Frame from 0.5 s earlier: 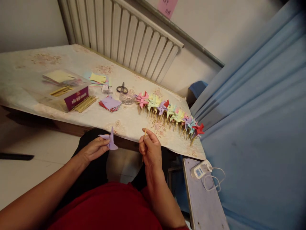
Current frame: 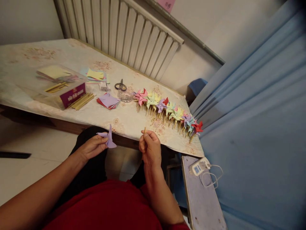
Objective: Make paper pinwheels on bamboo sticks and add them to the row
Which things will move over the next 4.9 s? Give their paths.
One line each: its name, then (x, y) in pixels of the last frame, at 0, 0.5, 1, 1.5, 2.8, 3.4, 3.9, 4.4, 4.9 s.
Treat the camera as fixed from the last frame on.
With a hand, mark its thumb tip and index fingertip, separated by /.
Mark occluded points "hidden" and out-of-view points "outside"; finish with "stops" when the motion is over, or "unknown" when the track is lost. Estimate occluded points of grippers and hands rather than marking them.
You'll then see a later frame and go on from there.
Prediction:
right hand: (144, 133)/(143, 133) (145, 133)/(144, 136) (146, 133)/(144, 136) (146, 134)/(145, 136) (147, 135)/(147, 140) (147, 135)/(148, 141) (147, 135)/(147, 140) (147, 135)/(146, 138) (147, 136)/(146, 134)

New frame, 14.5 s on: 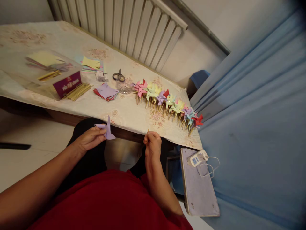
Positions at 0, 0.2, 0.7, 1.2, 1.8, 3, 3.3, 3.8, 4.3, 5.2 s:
purple paper pinwheel: (109, 129) (109, 129) (108, 129) (108, 129) (108, 130) (122, 115) (135, 104) (140, 100) stops
bamboo stick: (147, 134) (147, 134) (147, 135) (147, 135) (147, 135) (144, 125) (144, 122) (146, 112) (144, 99) (143, 98)
left hand: (109, 132)/(109, 128) (109, 132)/(109, 128) (108, 131)/(108, 128) (108, 131)/(108, 128) (108, 131)/(108, 128) (123, 114)/(123, 115) (135, 104)/(135, 105) (139, 99)/(140, 101) stops
right hand: (148, 133)/(148, 134) (148, 133)/(148, 134) (148, 133)/(149, 135) (148, 133)/(149, 135) (148, 134)/(149, 134) (144, 124)/(144, 126) (144, 120)/(145, 123) (145, 110)/(146, 113) (144, 97)/(145, 98) (142, 98)/(144, 98)

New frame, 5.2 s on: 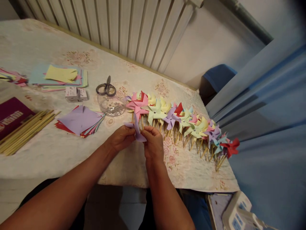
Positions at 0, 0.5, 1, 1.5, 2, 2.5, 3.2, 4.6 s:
purple paper pinwheel: (137, 130) (135, 131) (130, 131) stops
bamboo stick: (143, 128) (140, 130) (136, 130) (137, 131) stops
right hand: (142, 130)/(145, 128) (138, 130)/(141, 131) (135, 132)/(137, 133) stops

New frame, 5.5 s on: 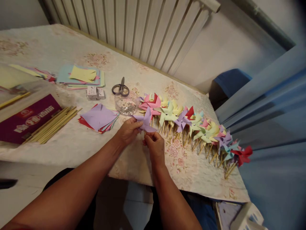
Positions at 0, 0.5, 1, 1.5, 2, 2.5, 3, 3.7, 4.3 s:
purple paper pinwheel: (146, 121) (138, 119) (143, 117) (143, 117) (142, 117) (143, 115) (147, 115) (146, 115) (143, 116)
bamboo stick: (145, 134) (139, 133) (143, 131) (143, 131) (143, 134) (143, 132) (146, 131) (145, 132) (144, 133)
left hand: (145, 123)/(145, 120) (138, 120)/(136, 119) (134, 116)/(134, 120) (136, 119)/(135, 122) (139, 120)/(137, 124) (140, 121)/(138, 125) (135, 119)/(133, 119) (132, 117)/(132, 120) (132, 119)/(134, 121)
right hand: (145, 135)/(145, 136) (139, 137)/(139, 141) (142, 135)/(142, 139) (142, 135)/(143, 139) (142, 135)/(142, 139) (142, 134)/(143, 137) (145, 132)/(146, 136) (144, 133)/(145, 137) (142, 134)/(143, 138)

